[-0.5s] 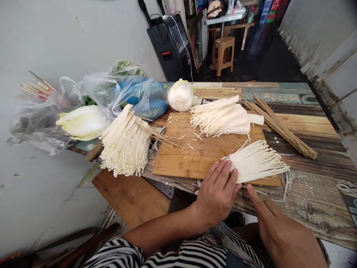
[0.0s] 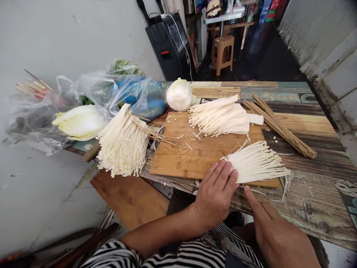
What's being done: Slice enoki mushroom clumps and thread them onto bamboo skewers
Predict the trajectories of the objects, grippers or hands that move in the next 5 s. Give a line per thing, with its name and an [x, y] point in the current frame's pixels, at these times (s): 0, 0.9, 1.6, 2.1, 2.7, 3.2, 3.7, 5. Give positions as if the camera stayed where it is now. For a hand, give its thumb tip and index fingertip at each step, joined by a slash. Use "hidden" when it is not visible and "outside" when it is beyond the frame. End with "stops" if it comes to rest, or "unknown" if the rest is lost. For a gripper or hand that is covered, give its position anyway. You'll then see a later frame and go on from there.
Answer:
bamboo skewer: [243, 185] [251, 195] [252, 195] [253, 194] [252, 194] [252, 193] [250, 191] [250, 190]
left hand: [239, 188]/[238, 173] [237, 187]/[236, 174] [237, 186]/[236, 173] [237, 187]/[236, 174] [237, 186]/[237, 174] [236, 185]/[237, 174] [238, 187]/[237, 175] [216, 165]/[222, 155]
right hand: [263, 217]/[247, 189] [280, 239]/[260, 209] unknown

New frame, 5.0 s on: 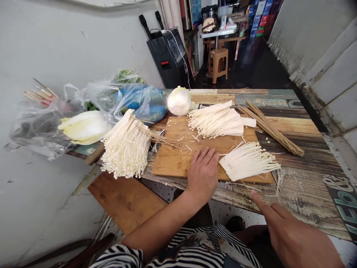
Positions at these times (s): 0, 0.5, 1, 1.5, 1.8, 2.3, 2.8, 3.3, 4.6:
wide fan-shaped enoki clump: [248, 161] [248, 161] [248, 161] [248, 161] [248, 161] [248, 161] [248, 159] [275, 146] [229, 159]
bamboo skewer: [246, 185] [246, 185] [245, 184] [245, 185] [245, 185] [245, 185] [241, 181] [303, 164] [251, 216]
left hand: [214, 163]/[220, 155] [214, 163]/[221, 155] [215, 164]/[220, 155] [215, 164]/[221, 154] [215, 164]/[221, 155] [214, 164]/[221, 155] [214, 164]/[222, 156] [217, 158]/[211, 131] [263, 174]/[247, 149]
right hand: [272, 218]/[254, 193] [273, 219]/[254, 194] [273, 218]/[252, 192] [272, 219]/[252, 193] [271, 217]/[252, 193] [273, 220]/[253, 192] [270, 219]/[246, 189] [335, 210]/[319, 181] [251, 198]/[241, 183]

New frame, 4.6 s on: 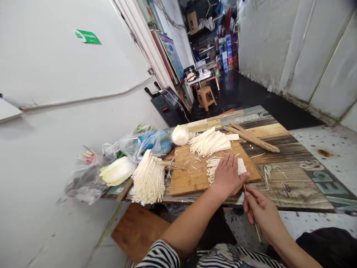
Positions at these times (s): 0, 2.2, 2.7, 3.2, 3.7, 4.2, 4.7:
wide fan-shaped enoki clump: [226, 168] [227, 167] [173, 172] [110, 178] [146, 171] stops
bamboo skewer: [250, 208] hidden hidden [101, 167] [149, 155] [151, 157] hidden
left hand: [249, 172]/[236, 157] [249, 174]/[236, 156] [202, 193]/[151, 166] [83, 200]/[96, 185] [112, 192]/[110, 186] [187, 227]/[190, 231] [231, 195]/[236, 198]

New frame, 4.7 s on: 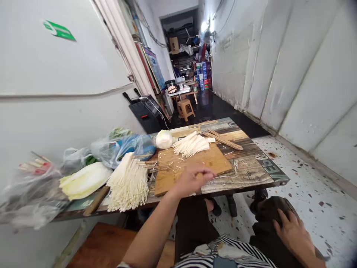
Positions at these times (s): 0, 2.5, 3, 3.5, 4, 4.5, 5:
bamboo skewer: hidden [218, 118] [193, 121] [210, 130] [212, 128] [182, 121] [186, 114]
narrow enoki slice: [197, 150] [197, 150] [197, 150] [204, 155] [207, 165] stops
flat enoki slice: hidden [184, 136] [184, 136] [184, 136] [184, 136] [179, 134] [178, 131]
right hand: [274, 219]/[275, 208] [221, 124]/[221, 126] [190, 130]/[197, 130] [205, 141]/[213, 145] [206, 142]/[208, 144] [189, 133]/[191, 132] [187, 130]/[193, 126]

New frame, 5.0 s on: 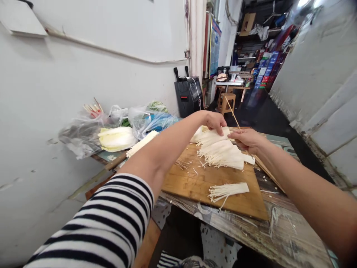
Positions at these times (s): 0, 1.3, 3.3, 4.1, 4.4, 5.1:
bamboo skewer: [234, 116] [270, 220] [261, 198] [260, 195] [262, 201] [257, 211]
flat enoki slice: [215, 135] [237, 182] [233, 180] [229, 180] [237, 182] [233, 180]
left hand: [222, 136]/[225, 136] [244, 197]/[239, 177] [239, 193]/[240, 182] [239, 192]/[240, 179] [237, 190]/[229, 169] [229, 192]/[225, 174]
right hand: [225, 135]/[236, 136] [285, 251]/[273, 228] [281, 227]/[270, 214] [282, 231]/[272, 215] [286, 243]/[275, 220] [277, 246]/[266, 222]

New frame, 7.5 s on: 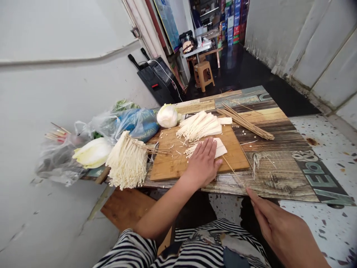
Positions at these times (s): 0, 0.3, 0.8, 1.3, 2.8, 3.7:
bamboo skewer: [235, 173] [235, 173] [236, 173] [234, 172] [230, 170] [228, 166]
right hand: [259, 207]/[247, 186] [258, 204]/[245, 183] [262, 206]/[246, 184] [257, 202]/[245, 185] [249, 195]/[238, 179] [241, 188]/[234, 175]

